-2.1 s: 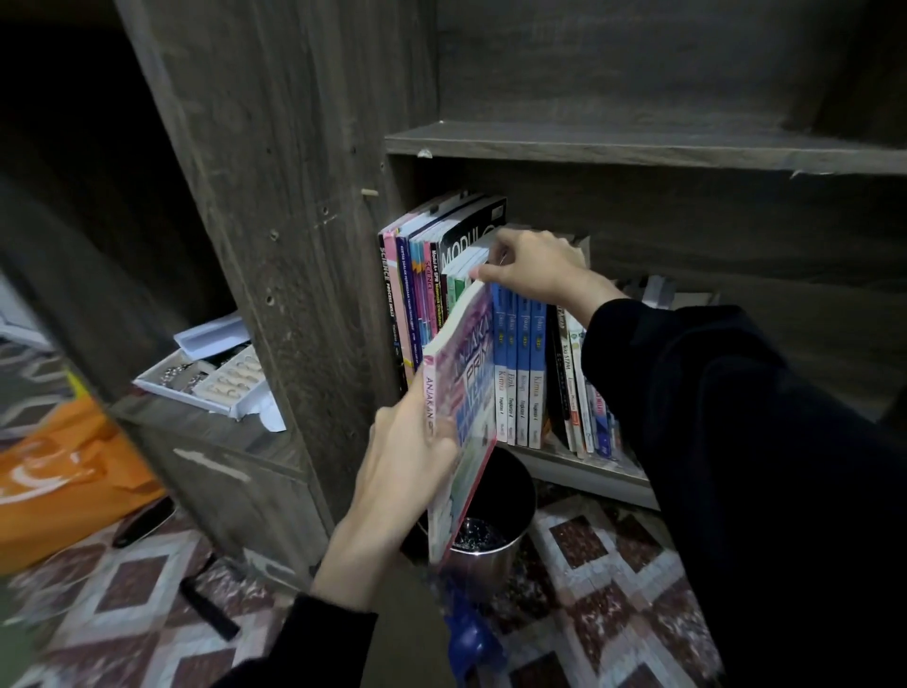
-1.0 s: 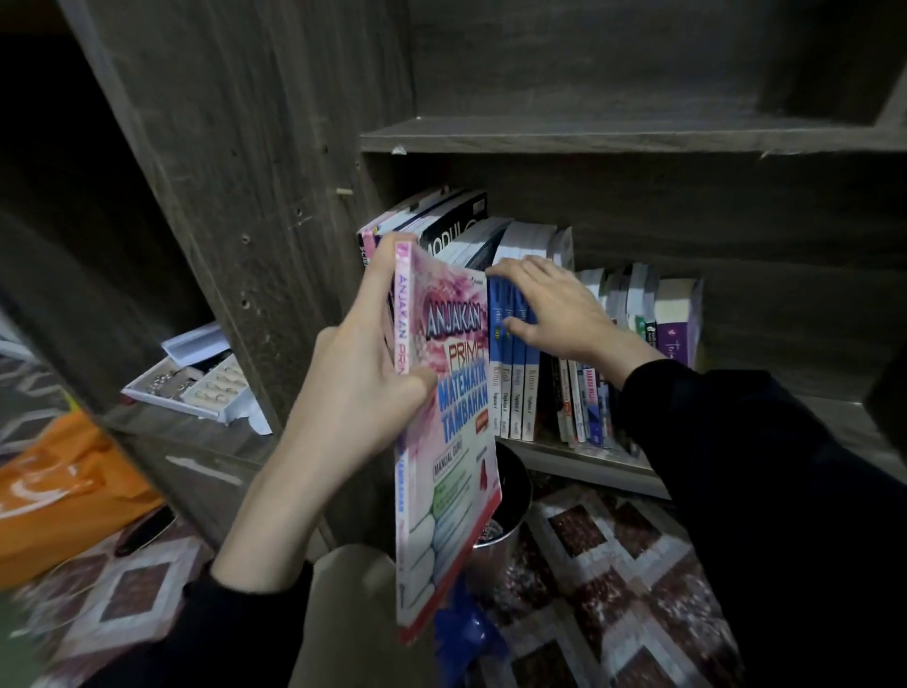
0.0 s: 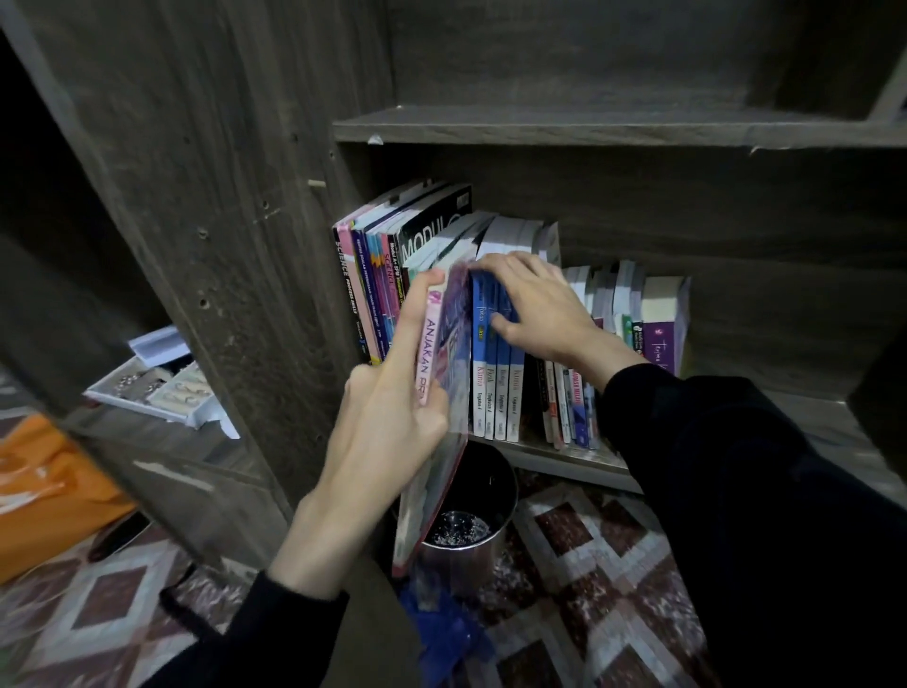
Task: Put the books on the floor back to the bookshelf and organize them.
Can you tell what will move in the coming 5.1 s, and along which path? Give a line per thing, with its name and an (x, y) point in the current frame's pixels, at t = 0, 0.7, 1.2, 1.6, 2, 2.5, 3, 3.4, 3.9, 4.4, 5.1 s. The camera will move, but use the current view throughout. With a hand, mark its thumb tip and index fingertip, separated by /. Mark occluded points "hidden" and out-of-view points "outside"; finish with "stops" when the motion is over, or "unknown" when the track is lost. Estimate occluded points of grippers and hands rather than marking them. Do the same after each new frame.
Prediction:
pink Anjakan Prima book: (442, 397) (413, 438) (405, 414) (438, 398) (474, 327) (459, 336) (457, 335) (460, 351) stops
teal Strategi Pendidikan Islam book: hidden hidden hidden hidden (441, 354) (441, 354) (441, 354) (441, 354) (447, 358) (432, 377) (439, 449)
left hand: (438, 381)/(431, 259) (403, 392)/(403, 252) (386, 358)/(390, 214) (432, 347)/(425, 218) (474, 343)/(448, 271) (492, 444)/(443, 397) (507, 429)/(462, 381) (435, 293)/(431, 236) (433, 306)/(431, 257) (413, 324)/(390, 276) (428, 358)/(446, 279)
right hand: (489, 313)/(471, 258) (526, 309)/(491, 259) (524, 312)/(493, 260) (524, 312)/(492, 258) (519, 314)/(488, 259) (513, 316)/(480, 261) (496, 316)/(470, 261) (466, 313)/(459, 259) (456, 297)/(459, 262) (475, 301)/(457, 253) (531, 307)/(525, 243)

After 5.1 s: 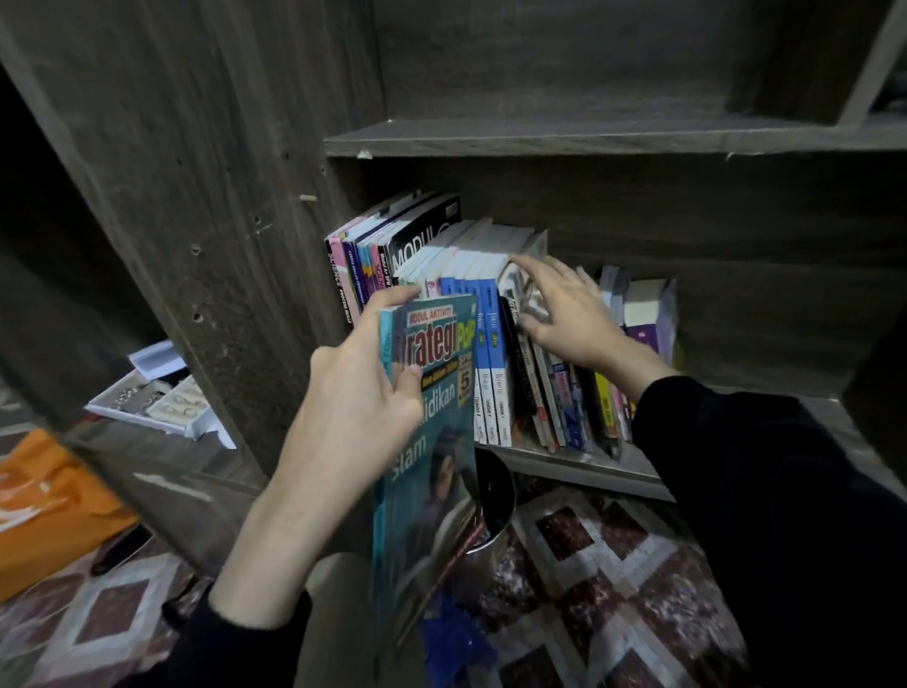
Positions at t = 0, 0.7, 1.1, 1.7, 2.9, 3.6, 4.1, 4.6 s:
teal Strategi Pendidikan Islam book: (429, 454) (475, 434) (526, 364) (552, 353) (518, 334) (519, 356) stops
thick purple novel: (646, 335) (646, 335) (646, 335) (646, 335) (644, 361) (640, 353) (634, 347) (634, 347)
left hand: (416, 366)/(431, 288) (470, 346)/(469, 267) (506, 265)/(509, 189) (550, 308)/(534, 266) (529, 389)/(494, 338) (537, 395)/(478, 335) (517, 407)/(488, 354) (511, 363)/(492, 314)
right hand: (521, 313)/(513, 250) (521, 351)/(527, 296) (557, 343)/(549, 306) (577, 347)/(570, 313) (648, 346)/(660, 337) (563, 429)/(656, 375) (540, 436)/(551, 414) (492, 432)/(519, 403)

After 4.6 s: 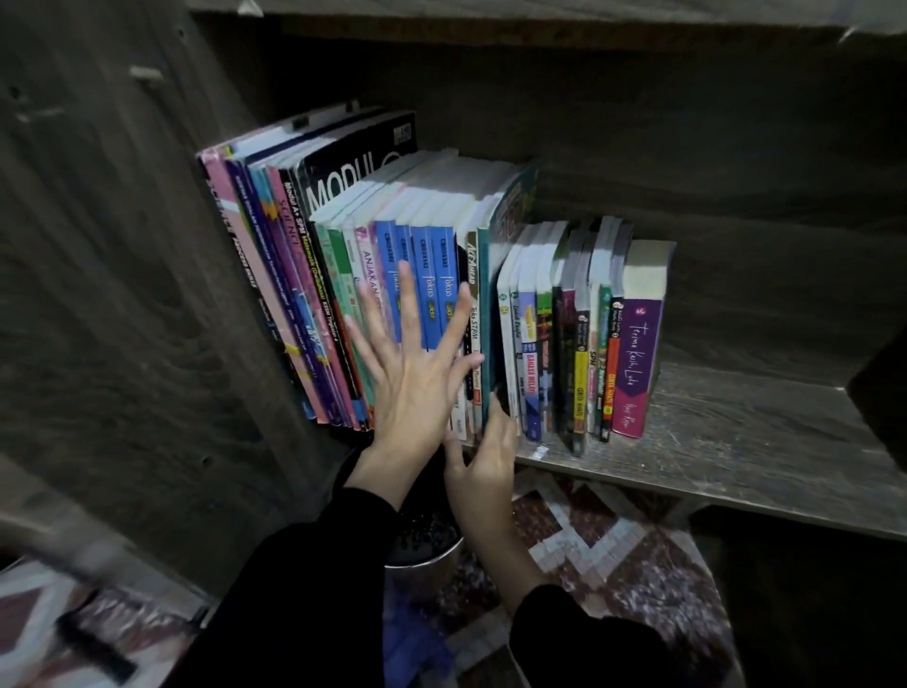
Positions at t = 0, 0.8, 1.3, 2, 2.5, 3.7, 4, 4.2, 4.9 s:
black Hot Tips book: (463, 277) (469, 274) (462, 282) (457, 402) (526, 510) (502, 322) (499, 329) (503, 222) (503, 222)
left hand: (479, 347)/(457, 280) (462, 313)/(454, 227) (483, 332)/(429, 252) (446, 389)/(439, 274) (504, 418)/(564, 264) (501, 398)/(483, 400) (504, 382)/(465, 404) (507, 383)/(480, 407) (403, 359)/(327, 264)
right hand: (454, 430)/(489, 393) (489, 270)/(475, 208) (512, 279)/(467, 213) (528, 284)/(488, 191) (535, 327)/(530, 263) (526, 321)/(512, 259) (518, 320)/(503, 257) (518, 320)/(502, 257) (445, 433)/(442, 400)

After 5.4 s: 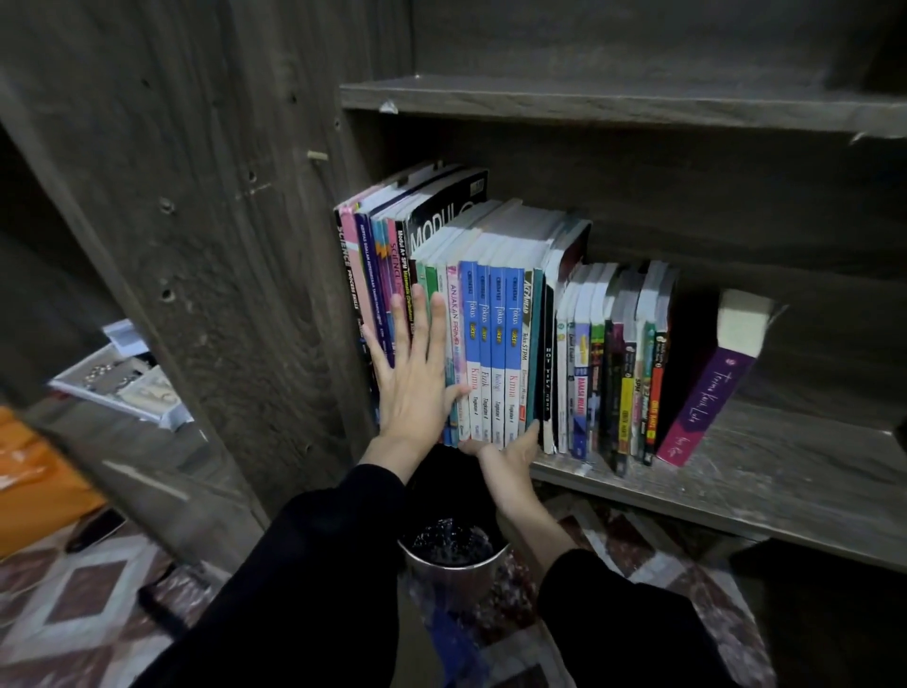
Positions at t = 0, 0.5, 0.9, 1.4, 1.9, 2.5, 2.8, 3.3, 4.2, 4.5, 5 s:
red-orange Superb Matematik book: hidden (419, 373) (417, 370) (415, 347) (415, 375) (410, 399) (406, 530) (553, 485) (577, 344) stops
left hand: (470, 388)/(427, 289) (406, 297)/(407, 234) (398, 299)/(415, 232) (419, 333)/(407, 267) (417, 309)/(416, 251) (413, 366)/(389, 275) (427, 418)/(448, 286) (551, 407)/(588, 276) (571, 328)/(560, 254) (567, 344)/(549, 261) (572, 341)/(546, 259)
right hand: (463, 448)/(534, 422) (444, 318)/(444, 258) (452, 312)/(436, 247) (450, 312)/(436, 249) (450, 314)/(436, 249) (450, 315)/(434, 247) (505, 296)/(479, 238) (572, 352)/(564, 299) (594, 359)/(579, 304) stops

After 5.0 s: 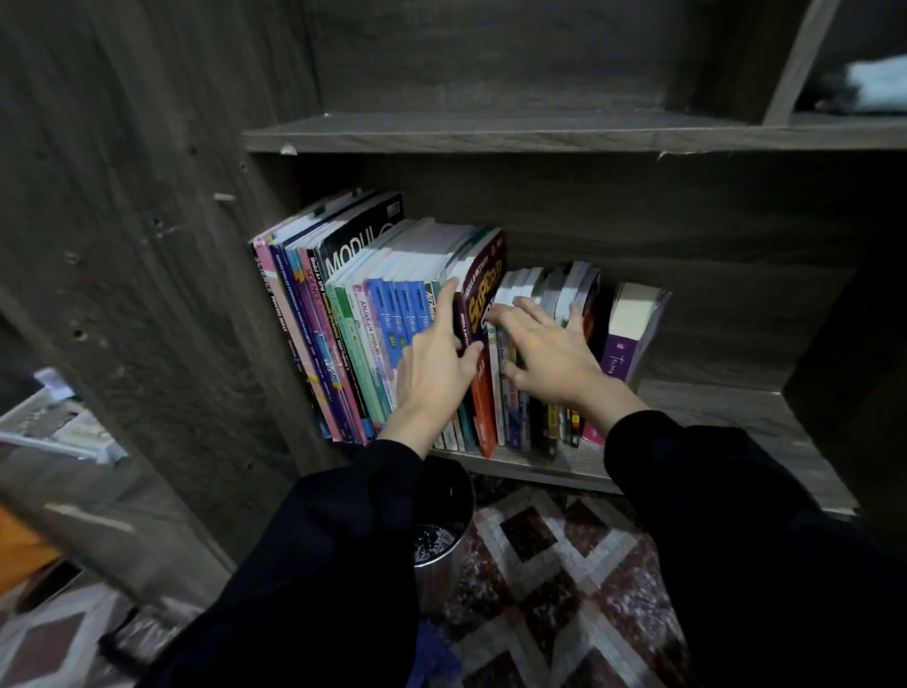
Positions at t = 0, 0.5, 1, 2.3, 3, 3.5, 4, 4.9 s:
black Hot Tips book: (465, 255) (465, 255) (465, 255) (483, 350) (478, 345) (474, 319) stops
red-orange Superb Matematik book: (480, 345) (475, 364) (425, 438) (464, 364) (461, 366) (462, 351) stops
thick purple novel: (619, 357) (619, 357) (619, 357) (619, 357) (619, 357) (619, 357) (592, 365) (584, 350)
left hand: (480, 341)/(448, 270) (462, 359)/(436, 293) (410, 378)/(404, 299) (474, 342)/(449, 272) (462, 403)/(453, 417) (463, 398)/(442, 406) (537, 437)/(518, 338) (512, 406)/(506, 344)
right hand: (500, 357)/(485, 308) (498, 355)/(482, 307) (482, 331)/(455, 252) (494, 343)/(480, 269) (491, 341)/(475, 267) (476, 345)/(472, 272) (610, 337)/(614, 332) (533, 370)/(582, 305)

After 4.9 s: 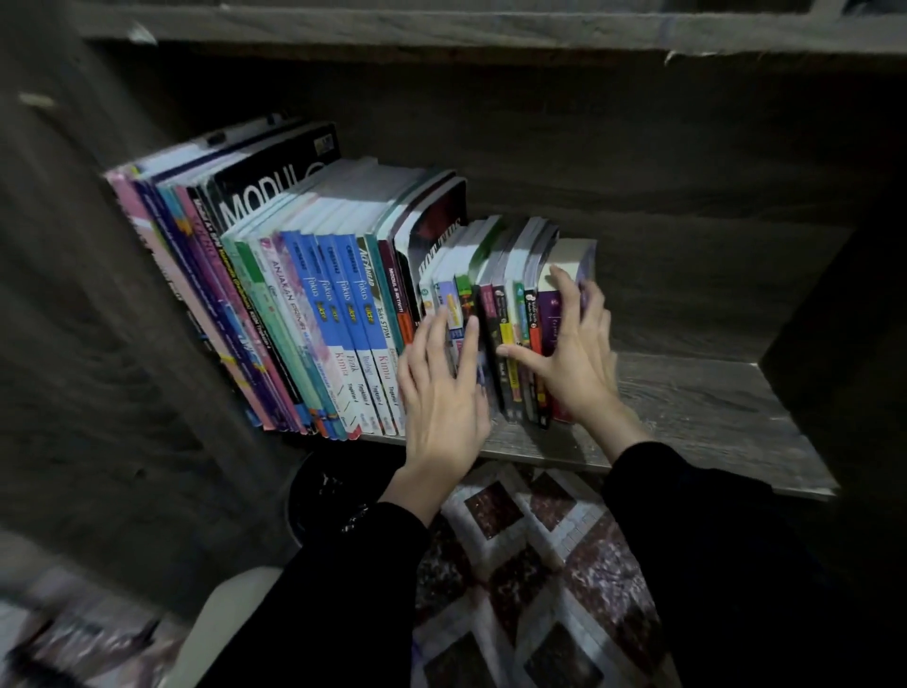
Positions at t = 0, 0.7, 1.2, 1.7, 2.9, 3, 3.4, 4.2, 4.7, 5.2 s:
thick purple novel: (557, 323) (562, 347) stops
small grey illustrated paperback: (485, 340) (496, 314) (483, 315) (474, 343) (581, 350) (581, 350) (579, 330) (561, 316) stops
left hand: (472, 387)/(465, 315) (487, 340)/(491, 262) (493, 345)/(479, 302) (460, 338)/(443, 282) (542, 360)/(481, 304) (544, 357)/(473, 306) (553, 357)/(490, 296) (463, 392)/(427, 321) (466, 393)/(418, 308) (459, 378)/(413, 301)
right hand: (497, 345)/(555, 267) (509, 326)/(508, 273) (507, 325)/(505, 274) (513, 324)/(489, 265) (596, 357)/(596, 343) (629, 339)/(601, 347) (604, 329)/(597, 329) (598, 356)/(597, 342) (508, 400)/(515, 395) (453, 327)/(451, 264)

